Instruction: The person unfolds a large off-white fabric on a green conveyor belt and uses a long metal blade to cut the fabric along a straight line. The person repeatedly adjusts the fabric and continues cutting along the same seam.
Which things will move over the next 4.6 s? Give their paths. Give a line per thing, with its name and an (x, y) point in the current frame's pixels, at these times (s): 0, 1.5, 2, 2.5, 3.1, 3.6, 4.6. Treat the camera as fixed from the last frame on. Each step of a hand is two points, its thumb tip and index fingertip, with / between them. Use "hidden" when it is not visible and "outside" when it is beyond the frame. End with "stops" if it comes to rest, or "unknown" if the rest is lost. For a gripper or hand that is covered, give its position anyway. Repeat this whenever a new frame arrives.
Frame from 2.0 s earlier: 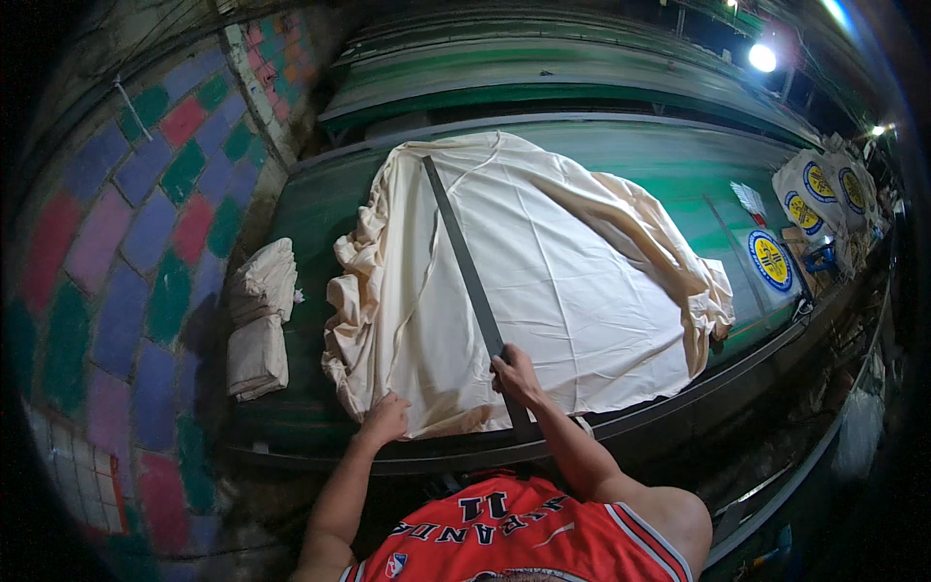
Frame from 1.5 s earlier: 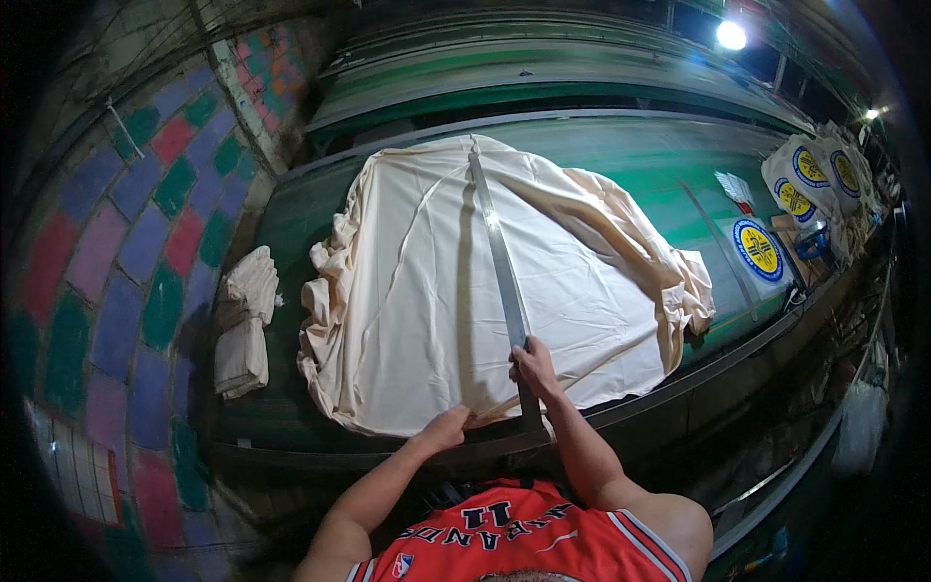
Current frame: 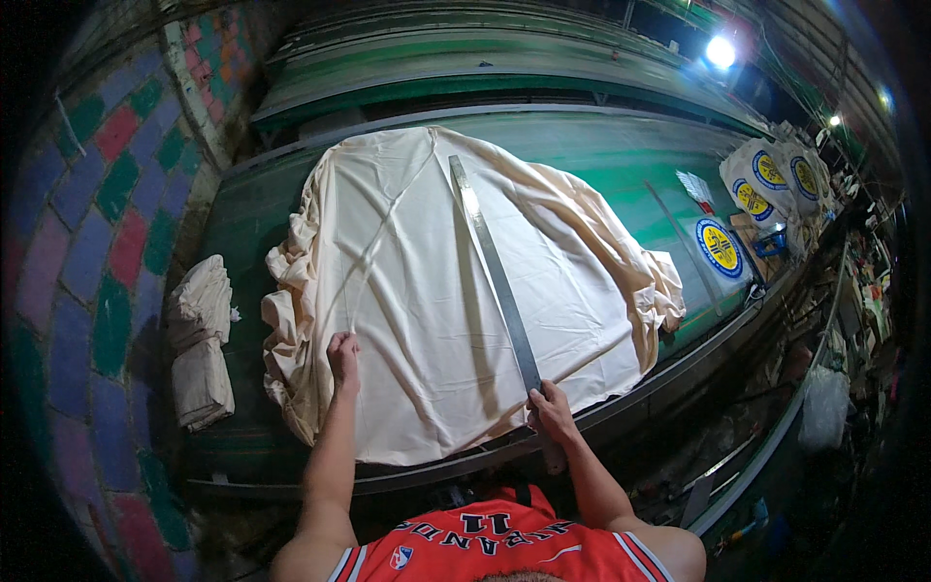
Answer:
long metal ruler blade: (503, 298) (489, 234) (475, 239) (463, 250) stops
thin off-white fabric strip: (375, 240) (484, 270) (457, 292) stops
left hand: (353, 337)/(353, 336) (492, 378)/(489, 372) (452, 394)/(452, 377) (461, 418)/(448, 408) (465, 427)/(460, 418) (471, 425)/(468, 421) (320, 443)/(316, 439)
right hand: (532, 391)/(532, 397) (493, 272)/(493, 280) (483, 286)/(487, 283) (482, 294)/(481, 292) (570, 376)/(564, 367) (578, 375)/(577, 370) (591, 373)/(590, 366)

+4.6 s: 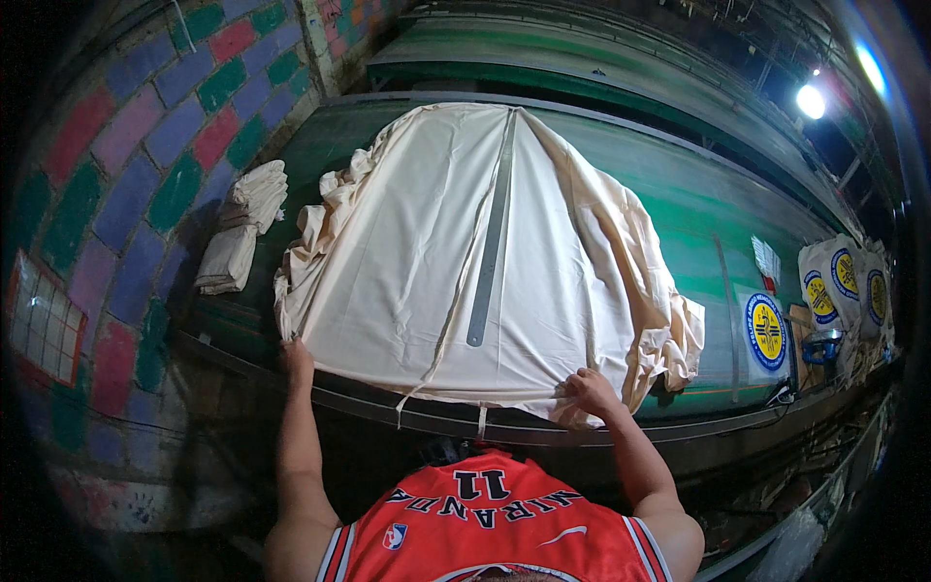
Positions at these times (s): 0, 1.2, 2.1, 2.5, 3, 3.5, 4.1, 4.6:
large off-white fabric sheet: (487, 269) (470, 260) (455, 257) (473, 260) (481, 260) (481, 264) (485, 266) (476, 260)
long metal ruler blade: (495, 228) (495, 228) (494, 227) (499, 231) (503, 231) (506, 228) (513, 280) (442, 267)
left hand: (299, 346)/(298, 342) (330, 253)/(337, 238) (366, 294)/(370, 287) (423, 354)/(426, 342) (444, 361)/(442, 340) stops
right hand: (570, 396)/(572, 388) (394, 385)/(405, 380) (468, 340)/(476, 337) (473, 340)/(491, 336) (492, 336)/(504, 328) (486, 328)/(512, 319) (500, 414)/(498, 422) (454, 395)/(456, 407)

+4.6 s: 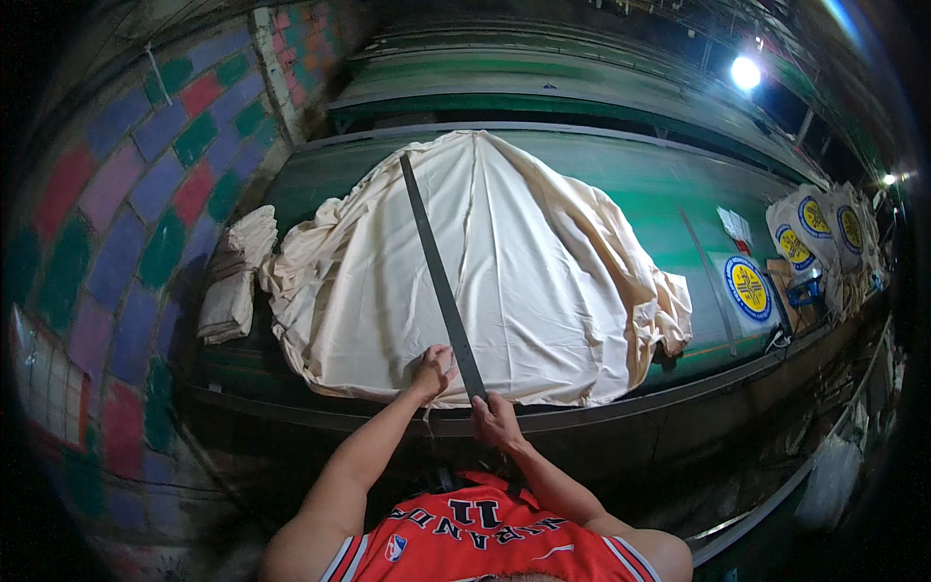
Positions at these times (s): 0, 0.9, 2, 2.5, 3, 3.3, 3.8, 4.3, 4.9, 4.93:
large off-white fabric sheet: (468, 276) (440, 268) (420, 259) (434, 262) (428, 258) (440, 255) (472, 265) (477, 270) stops
long metal ruler blade: (442, 284) (380, 238) (374, 231) (377, 232) (393, 238) (449, 233) (493, 231) (497, 222) (506, 226) (506, 222)
left hand: (454, 371)/(449, 348) (312, 297)/(302, 281) (317, 331)/(302, 310) (289, 358)/(284, 336) (338, 352)/(334, 331) (412, 376)/(416, 364) (477, 409)/(481, 399) (484, 419)/(487, 415) (507, 419)/(509, 414) (507, 418)/(509, 413)
right hand: (476, 398)/(479, 409) (397, 321)/(399, 334) (387, 319)/(393, 333) (388, 308)/(389, 320) (411, 339)/(413, 355) (461, 350)/(462, 363) (502, 307)/(502, 321) (502, 285)/(502, 296) (518, 282)/(518, 295) (517, 283)/(517, 296)

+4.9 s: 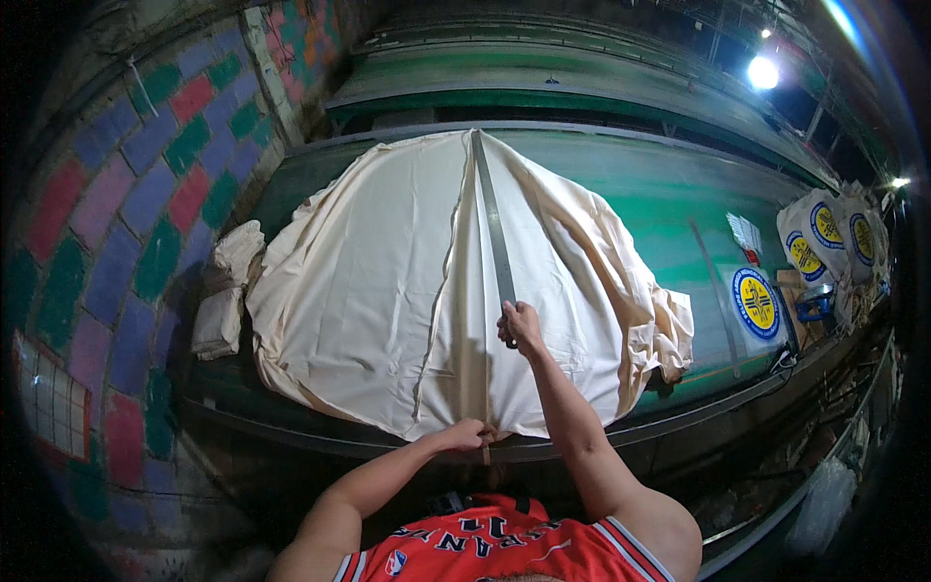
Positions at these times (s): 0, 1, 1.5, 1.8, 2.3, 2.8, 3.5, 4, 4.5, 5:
long metal ruler blade: (496, 236) (421, 226) (398, 256) (380, 242) (375, 247) (378, 245) (379, 237) (407, 226) (433, 260) (486, 280)
left hand: (492, 442)/(496, 435) (383, 423)/(371, 405) stops
right hand: (506, 304)/(506, 318) (436, 287)/(437, 301) (417, 331)/(420, 343) (397, 303)/(400, 318) (388, 306)/(392, 321) (392, 308)/(394, 322) (391, 292)/(391, 306) (415, 281)/(413, 296) (446, 339)/(445, 354) (494, 378)/(491, 389)

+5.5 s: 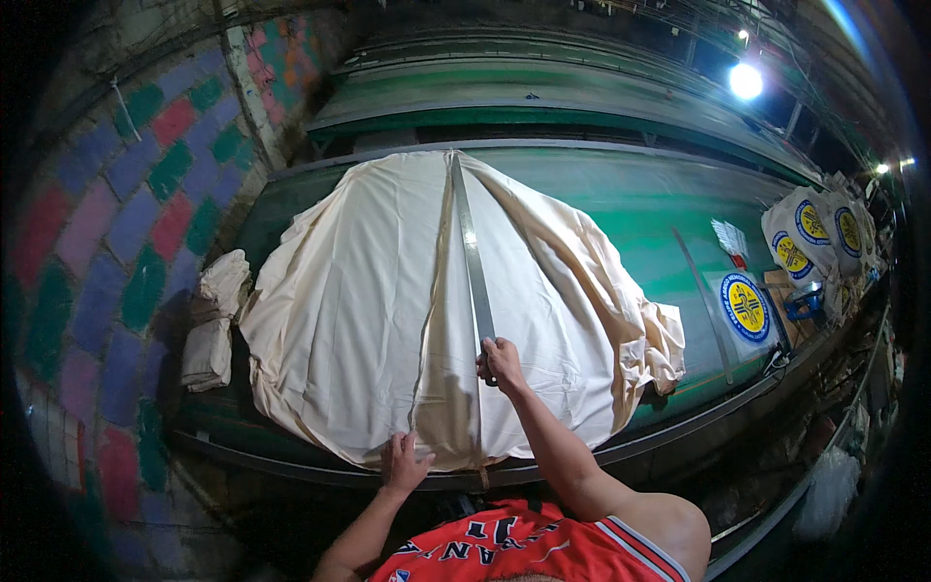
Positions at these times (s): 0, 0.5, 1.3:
thin off-white fabric strip: (431, 306) (434, 314) (461, 326)
left hand: (430, 457)/(414, 436) (427, 461)/(413, 435) (449, 456)/(446, 445)
right hand: (487, 338)/(484, 351) (477, 312)/(473, 323) (485, 334)/(490, 333)

